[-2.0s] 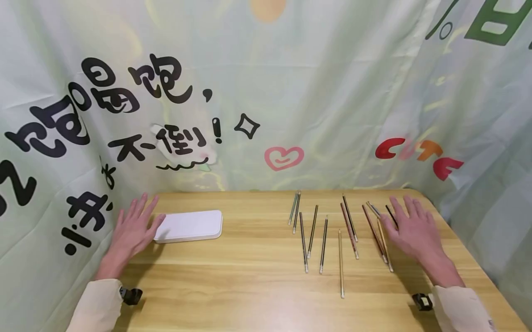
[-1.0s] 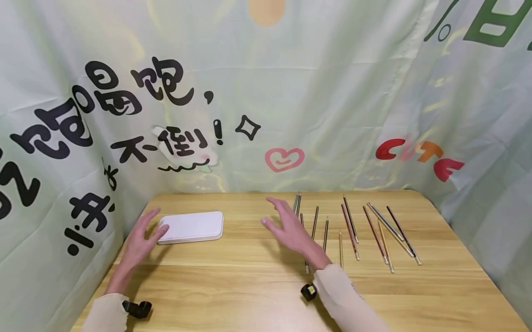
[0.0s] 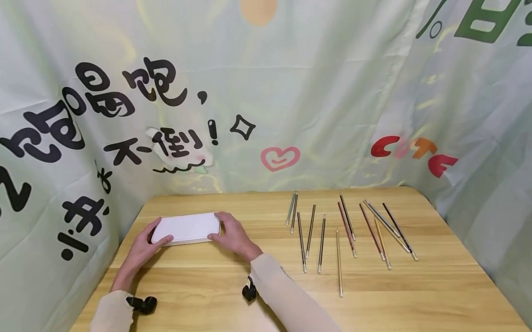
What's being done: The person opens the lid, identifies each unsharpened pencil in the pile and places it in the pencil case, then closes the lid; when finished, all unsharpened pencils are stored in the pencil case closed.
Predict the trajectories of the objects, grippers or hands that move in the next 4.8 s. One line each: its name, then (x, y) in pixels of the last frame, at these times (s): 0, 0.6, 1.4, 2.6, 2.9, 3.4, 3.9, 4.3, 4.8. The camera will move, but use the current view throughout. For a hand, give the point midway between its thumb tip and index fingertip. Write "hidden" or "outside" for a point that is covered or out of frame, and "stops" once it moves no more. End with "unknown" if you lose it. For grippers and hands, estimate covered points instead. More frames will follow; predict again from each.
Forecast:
white pencil case: (186, 229) (204, 234) (247, 238) (249, 240) (247, 240) (246, 240) (247, 231) stops
right hand: (215, 226) (233, 230) (270, 238) (272, 242) (272, 240) (274, 222) (280, 201) stops

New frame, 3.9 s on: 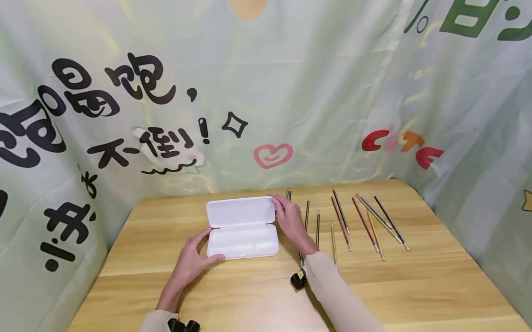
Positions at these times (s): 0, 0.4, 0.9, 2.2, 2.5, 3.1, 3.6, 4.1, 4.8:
dark blue pencil: (391, 222) (391, 222) (391, 222) (391, 222) (391, 222) (391, 222) (391, 223) (392, 219) (354, 211)
right hand: (274, 199) (275, 199) (274, 202) (299, 208) (318, 210) (382, 201) (398, 220) (401, 222) (365, 216)

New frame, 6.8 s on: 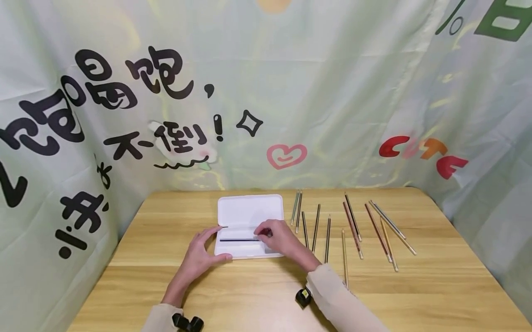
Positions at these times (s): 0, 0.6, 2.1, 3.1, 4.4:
natural wood pencil: (392, 228) (392, 228) (393, 228) (391, 230) (307, 223)
green sharpened pencil: (389, 220) (389, 220) (389, 220) (402, 223) (400, 224)
right hand: (260, 237) (290, 226) (404, 233) (408, 241) (329, 231)

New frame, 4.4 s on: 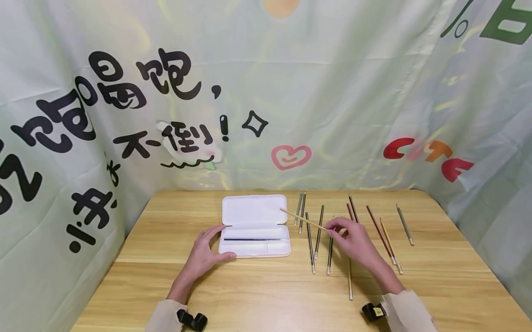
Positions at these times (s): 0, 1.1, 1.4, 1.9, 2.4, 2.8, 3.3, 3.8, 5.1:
natural wood pencil: (311, 223) (255, 232) stops
red pencil: (381, 234) (381, 234) (381, 234) (381, 234) (381, 234) (381, 234) (378, 235) (372, 228) (284, 223)
right hand: (332, 232) (273, 232) (275, 231) (306, 225) (357, 218) (382, 222) (381, 236) (380, 233) (295, 227)

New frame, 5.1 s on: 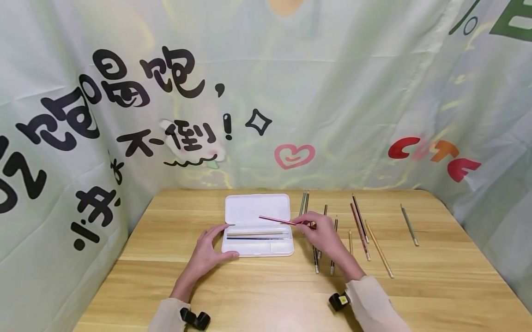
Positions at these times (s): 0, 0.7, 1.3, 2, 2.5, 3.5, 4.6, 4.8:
red pencil: (288, 222) (259, 228) stops
red pencil: (360, 231) (360, 231) (360, 231) (360, 231) (360, 231) (348, 229) (329, 225) (321, 226)
right hand: (298, 226) (268, 229) (272, 228) (323, 223) (356, 220) (360, 235) (342, 231) (335, 232)

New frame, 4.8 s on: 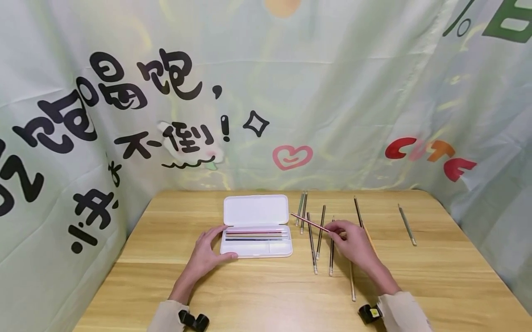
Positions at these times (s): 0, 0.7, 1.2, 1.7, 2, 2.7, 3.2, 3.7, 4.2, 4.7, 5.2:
red pencil: (318, 227) (292, 226) (267, 226) (256, 238) stops
black unsharpened pencil: (321, 232) (321, 232) (321, 232) (321, 232) (321, 232) (321, 232) (321, 232) (323, 230) (323, 228) (320, 221) (309, 219)
black sharpened pencil: (332, 251) (332, 251) (332, 251) (332, 251) (332, 251) (332, 251) (332, 251) (337, 263) (352, 272) stops
right hand: (333, 233) (307, 229) (282, 229) (269, 236) (274, 235) (307, 223) (325, 223) (327, 229) (328, 231) (327, 225) (321, 224)

